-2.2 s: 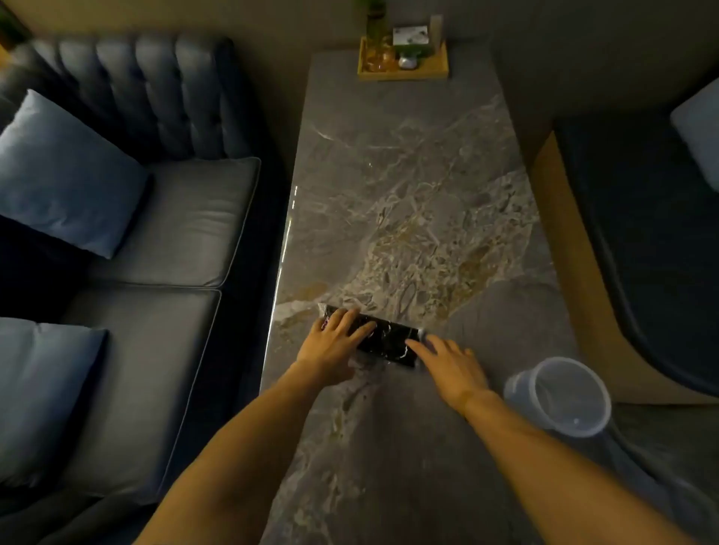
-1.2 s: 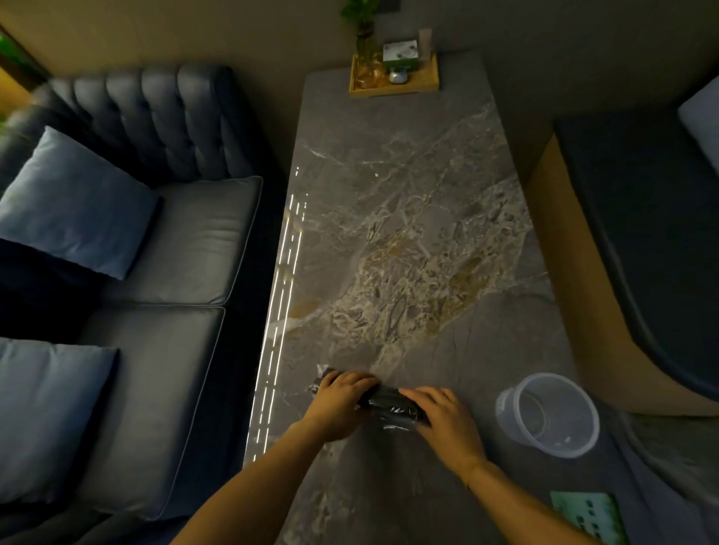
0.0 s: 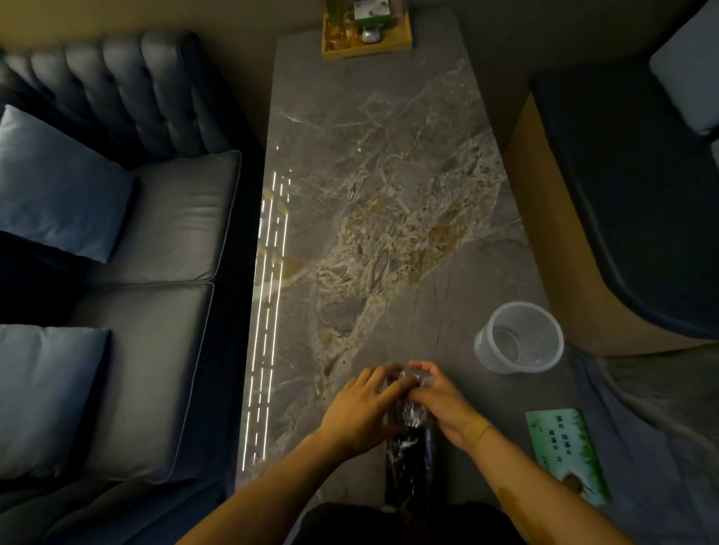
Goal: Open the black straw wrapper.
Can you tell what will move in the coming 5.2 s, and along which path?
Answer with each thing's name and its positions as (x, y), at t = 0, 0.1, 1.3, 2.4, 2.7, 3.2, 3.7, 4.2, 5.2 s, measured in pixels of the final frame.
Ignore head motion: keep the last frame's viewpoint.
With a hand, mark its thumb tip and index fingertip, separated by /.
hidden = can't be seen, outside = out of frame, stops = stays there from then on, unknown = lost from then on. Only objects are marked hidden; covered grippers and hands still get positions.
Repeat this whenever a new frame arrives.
bundle of black straws: (410, 449) (411, 454) (396, 431) (390, 413) (380, 405) (367, 392) (346, 398) (307, 428) (353, 425)
clear plastic straw wrapper: (410, 438) (411, 442) (398, 422) (401, 402) (397, 395) (383, 388) (355, 401) (313, 442) (359, 435)
left hand: (410, 425)/(415, 373) (406, 421)/(408, 376) (379, 353)/(382, 356) (384, 350)/(391, 345) (370, 339)/(377, 336) (359, 319)/(367, 323) (355, 341)/(342, 309) (330, 402)/(335, 392) (318, 377)/(320, 382)
right hand: (400, 397)/(406, 366) (398, 415)/(399, 376) (386, 393)/(403, 366) (416, 334)/(411, 341) (433, 330)/(425, 332) (430, 345)/(423, 339) (386, 360)/(380, 356) (329, 393)/(331, 398) (417, 371)/(428, 383)

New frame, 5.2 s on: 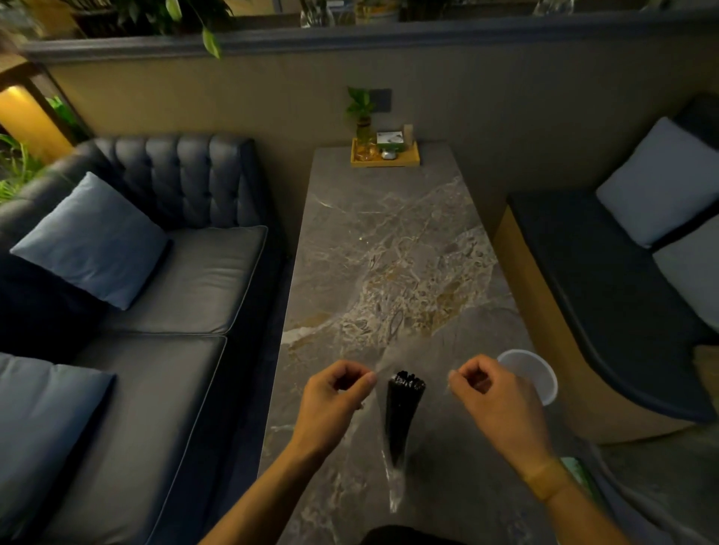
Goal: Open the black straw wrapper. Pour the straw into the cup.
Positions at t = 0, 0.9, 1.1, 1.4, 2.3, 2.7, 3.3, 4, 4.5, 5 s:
bundle of black straws: (400, 416) (401, 400) (408, 397) (415, 397) (429, 349) (429, 347) (430, 339) (457, 344) (478, 342) (507, 352)
clear plastic straw wrapper: (404, 425) (387, 404) (386, 396) (394, 386) (462, 346) (477, 349) (475, 338) (492, 330) (510, 321) (529, 312)
left hand: (372, 376)/(375, 378) (368, 490)/(360, 453) (359, 466)/(348, 459) (340, 431)/(335, 438) (376, 320)/(377, 321) (396, 310)/(396, 311) (400, 298)/(401, 299) (435, 281)/(438, 282) (475, 264)/(484, 263) (503, 255)/(518, 257)
right hand: (450, 374)/(459, 383) (392, 344)/(395, 343) (399, 339)/(401, 339) (433, 336)/(436, 337) (573, 341)/(568, 339) (575, 349)/(569, 347) (565, 340)/(562, 338) (572, 346)/(571, 345) (583, 353)/(575, 351) (589, 358)/(587, 359)

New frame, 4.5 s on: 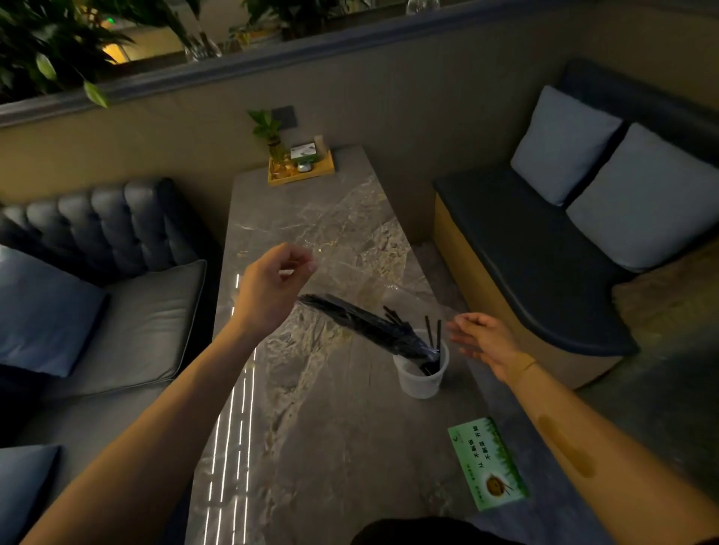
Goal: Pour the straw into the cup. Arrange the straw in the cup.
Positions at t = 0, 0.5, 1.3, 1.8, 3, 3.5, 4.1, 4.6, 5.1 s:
bundle of black straws: (376, 331) (403, 335) (416, 344) stops
clear plastic straw wrapper: (373, 308) (387, 296) (379, 280) (332, 283) (269, 459) (271, 475) (274, 482) (284, 458) (284, 458)
left hand: (314, 264)/(314, 263) (333, 251)/(335, 251) (330, 228)/(329, 225) (242, 239)/(241, 236) (189, 454)/(190, 455) (206, 474)/(204, 477) (209, 475)/(206, 476) (245, 407)/(247, 401) (390, 343)/(386, 309)
right hand: (457, 321)/(453, 321) (465, 325)/(462, 326) (456, 320)/(454, 322) (421, 300)/(417, 302) (338, 411)/(339, 405) (354, 437)/(349, 431) (357, 441)/(357, 434) (409, 425)/(416, 426) (412, 362)/(447, 321)

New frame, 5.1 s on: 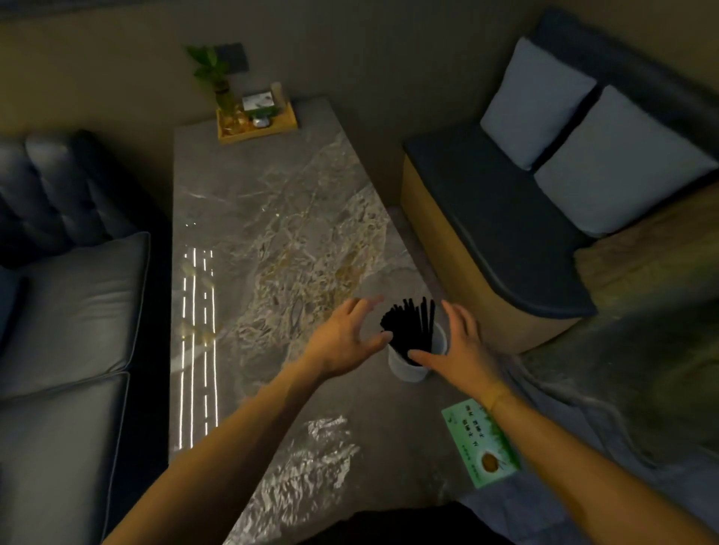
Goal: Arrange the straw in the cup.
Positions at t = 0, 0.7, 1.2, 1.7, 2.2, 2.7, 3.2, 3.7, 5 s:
bundle of black straws: (410, 329) (420, 332) (416, 333) (411, 338) (407, 340) stops
left hand: (390, 335)/(381, 296) (433, 313)/(419, 296) (433, 324)/(424, 304) (433, 334)/(416, 308) (429, 342)/(407, 299) (418, 332)/(405, 305) (433, 340)/(412, 312) (414, 320)/(407, 323) (420, 368)/(401, 320)
right hand: (412, 352)/(444, 304) (407, 342)/(413, 314) (408, 346)/(411, 318) (406, 351)/(409, 323) (403, 351)/(399, 325) (403, 352)/(403, 322) (402, 366)/(408, 319) (400, 368)/(409, 323) (404, 367)/(404, 325)

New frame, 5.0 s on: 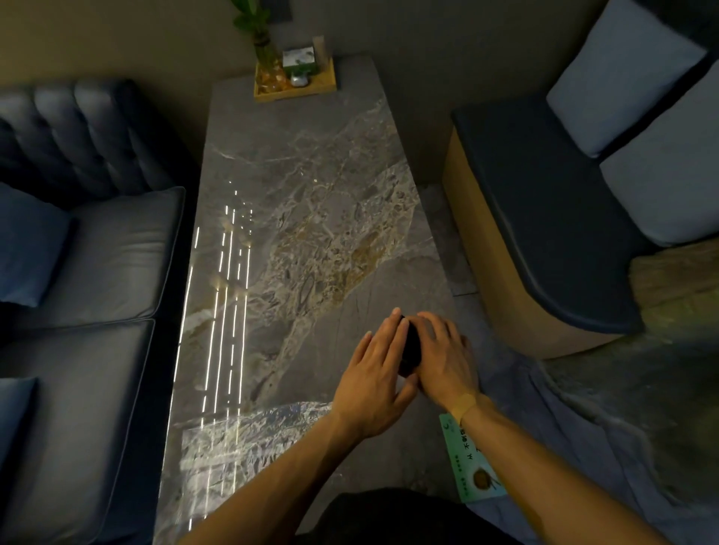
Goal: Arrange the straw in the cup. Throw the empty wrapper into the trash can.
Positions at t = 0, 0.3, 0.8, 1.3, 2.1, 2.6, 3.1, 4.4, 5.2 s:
clear plastic straw wrapper: (261, 447) (261, 447) (261, 447) (261, 447) (253, 467) (240, 454) (232, 451) outside outside
left hand: (417, 374)/(404, 319) (397, 382)/(376, 326) (322, 431)/(325, 414) (223, 481)/(230, 455) (201, 438)/(201, 424) (182, 440)/(178, 440) (179, 425)/(173, 426) outside outside
right hand: (404, 367)/(410, 323) (390, 370)/(411, 314) (468, 412)/(475, 390) (348, 439)/(354, 411) (327, 436)/(331, 416) (316, 428)/(318, 427) (317, 454)/(325, 427) outside outside

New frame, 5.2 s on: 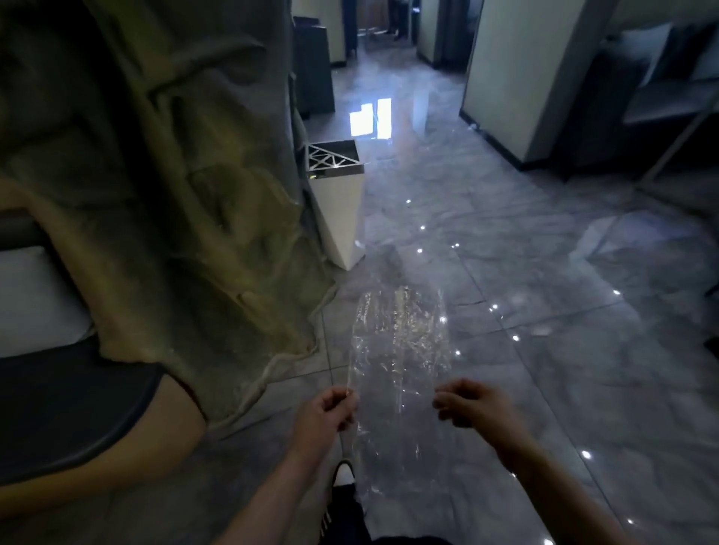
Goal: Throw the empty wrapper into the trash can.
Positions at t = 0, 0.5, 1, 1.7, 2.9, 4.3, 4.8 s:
clear plastic straw wrapper: (400, 388) (356, 308) (376, 262) (435, 203) (409, 133) (415, 92) (371, 84)
left hand: (355, 399)/(358, 401) (320, 316)/(320, 314) (343, 266)/(342, 263) (405, 209)/(404, 204) (389, 134)/(389, 135) (397, 99)/(396, 98) (362, 96)/(362, 95)
right hand: (437, 395)/(435, 395) (389, 311)/(387, 313) (408, 264)/(407, 264) (463, 205)/(463, 204) (431, 131)/(431, 131) (430, 88)/(429, 87) (388, 81)/(387, 82)

